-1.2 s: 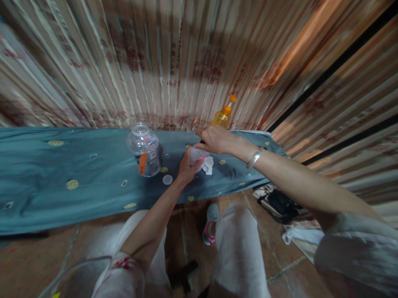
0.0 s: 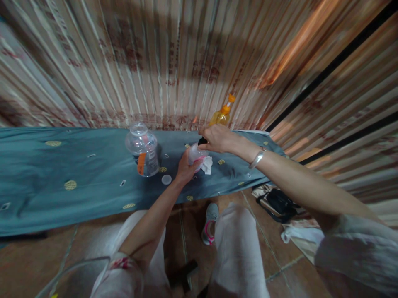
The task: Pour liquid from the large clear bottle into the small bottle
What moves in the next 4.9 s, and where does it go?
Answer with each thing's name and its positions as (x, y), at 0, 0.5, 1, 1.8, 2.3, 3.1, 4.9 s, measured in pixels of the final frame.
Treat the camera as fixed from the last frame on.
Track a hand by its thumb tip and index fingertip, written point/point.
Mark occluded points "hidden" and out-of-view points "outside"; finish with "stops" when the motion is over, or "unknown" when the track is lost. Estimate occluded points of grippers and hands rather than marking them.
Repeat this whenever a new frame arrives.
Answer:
small white and pink bottle with black cap: (197, 155) (197, 153) (196, 153) (220, 138) (222, 137) (218, 139) (218, 139)
white bottle cap: (166, 180) (166, 180) (166, 180) (166, 180) (166, 180) (166, 180) (171, 138)
left hand: (201, 159)/(193, 148) (202, 160)/(194, 147) (196, 162)/(190, 151) (215, 147)/(210, 136) (217, 148)/(212, 138) (209, 160)/(204, 145) unknown
right hand: (198, 146)/(202, 138) (199, 143)/(203, 130) (192, 160)/(195, 143) (215, 142)/(219, 131) (216, 145)/(223, 134) (217, 159)/(223, 152) (169, 145)/(170, 135)

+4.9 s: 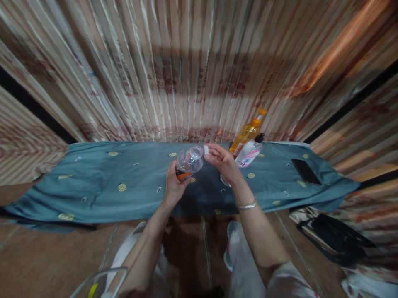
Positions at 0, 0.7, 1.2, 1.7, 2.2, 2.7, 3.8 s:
white bottle cap: (206, 151) (211, 162) (212, 163) (213, 165) (210, 162) (196, 153) hidden
right hand: (204, 157)/(204, 147) (212, 169)/(207, 157) (209, 170)/(210, 157) (210, 169)/(210, 163) (210, 167)/(206, 156) (194, 159)/(198, 153) (182, 151)/(193, 148)

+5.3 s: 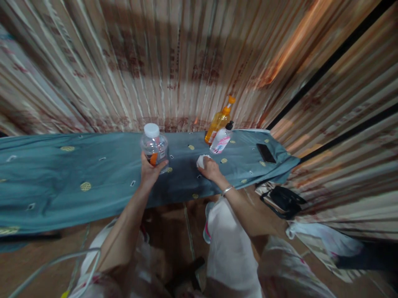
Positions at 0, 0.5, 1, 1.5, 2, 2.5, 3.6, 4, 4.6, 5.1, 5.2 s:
large clear bottle with orange label: (155, 149) (153, 150) (152, 150) (154, 151) (158, 153) hidden (160, 155) (156, 154) (149, 152) (154, 152) (155, 152)
white bottle cap: (151, 130) (149, 130) (147, 130) (149, 131) (153, 131) hidden (154, 137) (147, 135) (129, 131) (144, 132) (146, 132)
crumpled white tissue: (203, 161) (194, 164) (221, 162) (175, 155) (166, 136) (153, 149) (175, 152) (163, 144) (185, 157) (182, 157) (175, 164)
right hand: (199, 167)/(203, 159) (190, 174)/(194, 159) (225, 169)/(221, 164) (180, 156)/(177, 152) (168, 148)/(162, 138) (159, 145)/(158, 148) (174, 162)/(172, 150) (170, 161)/(169, 144) (188, 162)/(183, 158) (186, 166)/(182, 157) (182, 173)/(174, 164)

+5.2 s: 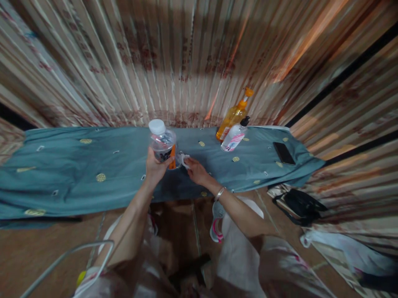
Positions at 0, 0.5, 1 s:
crumpled white tissue: (185, 160) (225, 158) (195, 165)
right hand: (191, 169)/(184, 160) (230, 166)/(224, 158) (205, 170)/(205, 159)

